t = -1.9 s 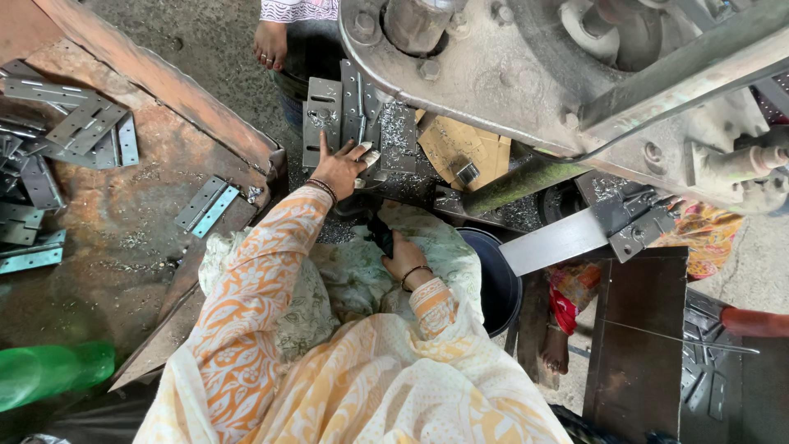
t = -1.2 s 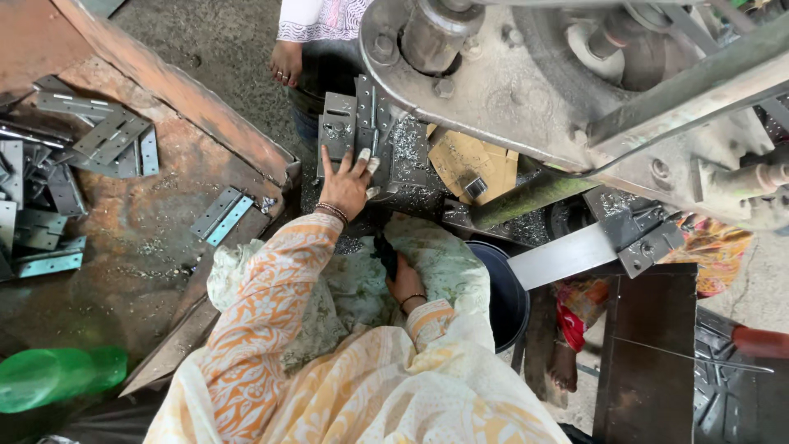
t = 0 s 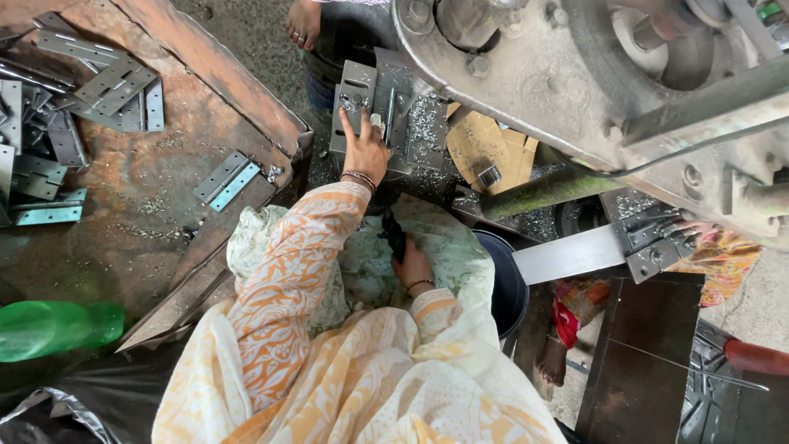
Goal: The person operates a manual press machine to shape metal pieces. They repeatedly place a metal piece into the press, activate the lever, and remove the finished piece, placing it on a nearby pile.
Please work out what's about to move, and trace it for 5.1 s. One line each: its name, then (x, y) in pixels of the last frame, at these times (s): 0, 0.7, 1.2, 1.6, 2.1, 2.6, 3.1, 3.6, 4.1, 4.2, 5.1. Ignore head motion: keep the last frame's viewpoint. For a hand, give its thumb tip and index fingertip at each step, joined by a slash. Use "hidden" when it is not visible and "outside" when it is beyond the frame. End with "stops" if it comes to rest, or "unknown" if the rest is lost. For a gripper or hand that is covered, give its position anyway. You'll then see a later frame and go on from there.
steel butt hinge: (391, 111) (390, 106) (394, 100) (396, 103) (393, 90) (396, 92) (387, 121) (389, 138) (414, 147) (428, 146) (390, 132)
left hand: (383, 152)/(371, 145) (377, 143)/(373, 133) (378, 147)/(377, 135) (381, 150)/(380, 136) (383, 141)/(372, 130) (378, 136)/(376, 123) (381, 171)/(372, 159) (382, 171)/(383, 158) (381, 143)/(386, 135) (390, 141)/(393, 130) (379, 164)/(377, 154)
right hand: (394, 258)/(408, 234) (393, 260)/(406, 238) (397, 256)/(409, 231) (388, 256)/(402, 233) (395, 256)/(408, 238) (387, 259)/(399, 234) (397, 249)/(409, 232) (398, 251)/(412, 233) (425, 181)/(431, 178) (441, 174)/(447, 170) (402, 256)/(413, 224)

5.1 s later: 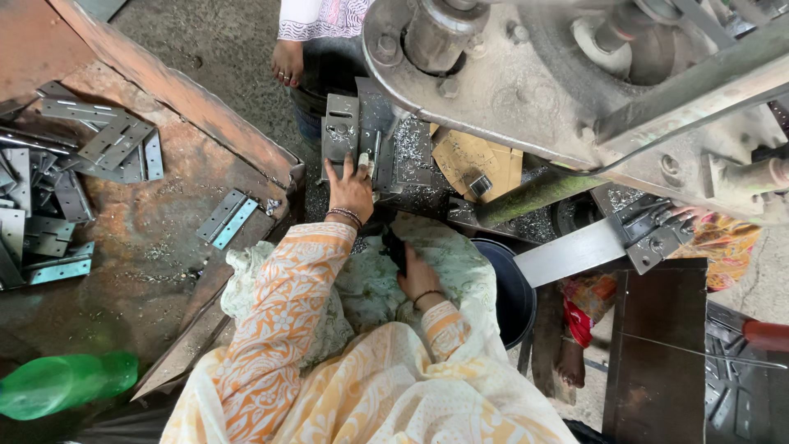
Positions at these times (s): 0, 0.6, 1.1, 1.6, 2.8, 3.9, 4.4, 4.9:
steel butt hinge: (376, 155) (374, 155) (373, 138) (373, 127) (377, 114) (370, 119) stops
steel butt hinge: (227, 220) (227, 220) (227, 220) (227, 220) (227, 220) (229, 227) (220, 187) (364, 176)
black wrapped lever handle: (396, 250) (393, 256) (389, 255) (389, 248) (388, 260) (382, 258) (387, 256) (389, 251)
left hand: (367, 188)/(364, 179) (368, 192)/(363, 174) (367, 181)/(361, 171) (371, 177)/(362, 161) (366, 166)/(356, 138) (218, 230)/(195, 211) (208, 191)/(183, 165) (349, 181)/(350, 164)

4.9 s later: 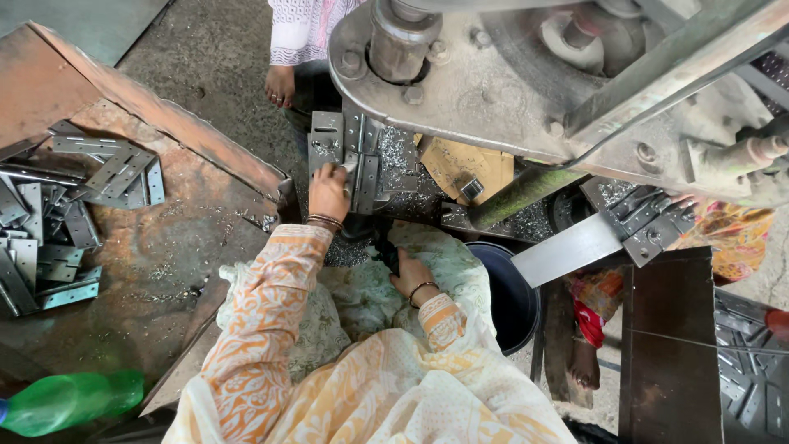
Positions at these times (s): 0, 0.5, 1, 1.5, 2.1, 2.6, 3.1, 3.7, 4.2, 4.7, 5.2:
steel butt hinge: (359, 183) (363, 177) (359, 165) (361, 164) (359, 153) (358, 140) (359, 131) (360, 130) (358, 130) (363, 176) (351, 179)
left hand: (344, 188)/(344, 173) (365, 212)/(372, 194) (360, 202)/(371, 186) (356, 198)/(352, 184) (358, 188)/(348, 183) (357, 175)/(352, 170) (358, 180)/(353, 170) (353, 171)/(350, 161) (355, 171)/(349, 159) (359, 213)/(356, 201) (343, 191)/(340, 182)
right hand: (392, 277)/(401, 253) (393, 276)/(401, 248) (394, 284)/(401, 254) (391, 286)/(398, 255) (388, 290)/(397, 261) (394, 279)/(400, 251) (387, 278)/(395, 251) (388, 289)/(397, 260) (393, 281)/(399, 255) (394, 276)/(401, 247) (386, 258)/(397, 236)

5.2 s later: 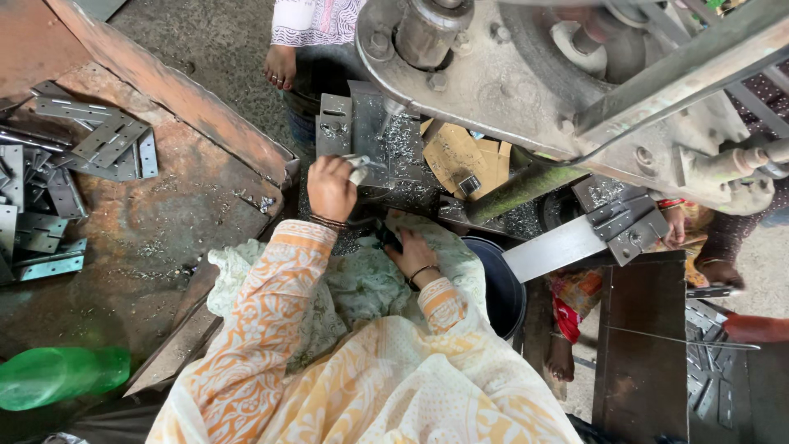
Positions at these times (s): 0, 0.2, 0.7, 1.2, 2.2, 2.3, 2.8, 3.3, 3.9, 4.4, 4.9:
steel butt hinge: (361, 164) (378, 172) (363, 171) (369, 154) (363, 138) (365, 136) (367, 127) (368, 124) (370, 114) (358, 122) (358, 122)
black wrapped lever handle: (388, 238) (394, 250) (394, 250) (387, 242) (380, 252) (383, 249) (383, 249) (382, 248) (381, 256) (374, 250) (373, 251)
left hand: (352, 175)/(349, 167) (343, 170)/(346, 158) (367, 185)/(358, 165) (362, 184)/(361, 179) (366, 171)/(355, 170) (363, 173)/(354, 169) (361, 161)/(357, 158) (363, 177)/(357, 167) (367, 164)/(360, 147) (243, 181)/(235, 166) (115, 272)/(88, 264)
right hand: (387, 247)/(399, 226) (394, 204)/(402, 194) (382, 206)/(386, 192) (388, 267)/(398, 234) (384, 270)/(392, 243) (384, 270)/(392, 244) (386, 271)/(396, 246) (385, 270)/(396, 243) (383, 276)/(393, 249) stops

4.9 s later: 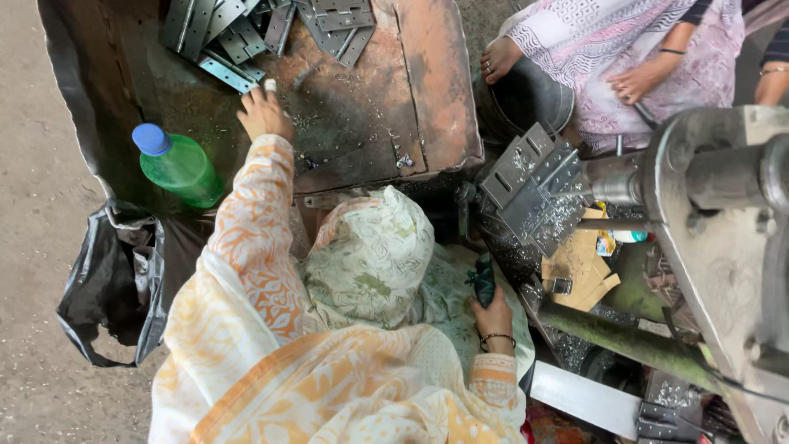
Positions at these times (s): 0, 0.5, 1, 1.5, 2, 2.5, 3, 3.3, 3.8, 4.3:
steel butt hinge: (229, 72) (227, 76) (254, 89) (499, 168) (555, 215) (543, 203) (547, 198) (550, 200) (559, 188) (561, 187)
left hand: (279, 112)/(267, 88) (263, 81)/(258, 80) (302, 112)/(305, 106) (489, 185)/(517, 171) (517, 240)/(543, 238) (523, 218)/(528, 207) (519, 229)/(523, 209) (513, 228)/(521, 210) (536, 217)/(532, 196) (533, 213)/(528, 198)

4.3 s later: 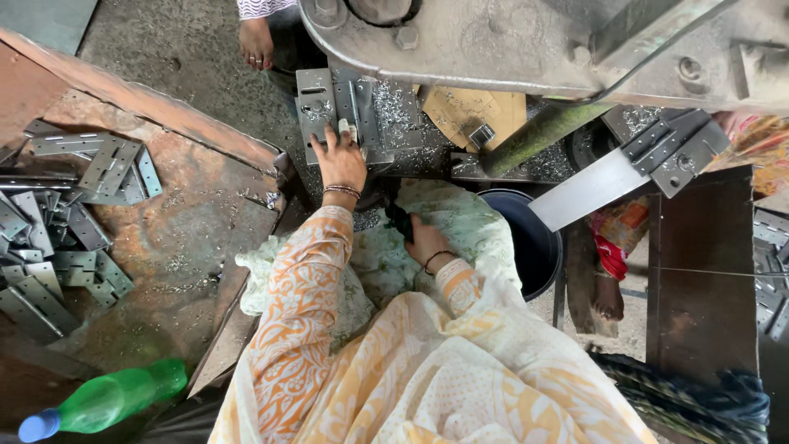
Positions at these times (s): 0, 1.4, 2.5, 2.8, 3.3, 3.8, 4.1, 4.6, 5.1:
steel butt hinge: (355, 109) (355, 103) (347, 102) (346, 129) (343, 137) (375, 153) (384, 138) (352, 155) (357, 134)
left hand: (358, 150)/(347, 143) (360, 147)/(348, 130) (347, 132)/(338, 122) (355, 166)/(341, 152) (346, 179)/(344, 161) (338, 154)/(334, 147) (336, 147)/(333, 124) (367, 188)/(349, 157) (350, 166)/(348, 153)
right hand: (407, 240)/(411, 216) (401, 247)/(406, 220) (402, 247)/(406, 223) (399, 244)/(402, 224) (397, 246)/(400, 222) (399, 181)/(410, 169) (417, 163)/(427, 158) (384, 185)/(378, 162) (406, 251)/(411, 223)

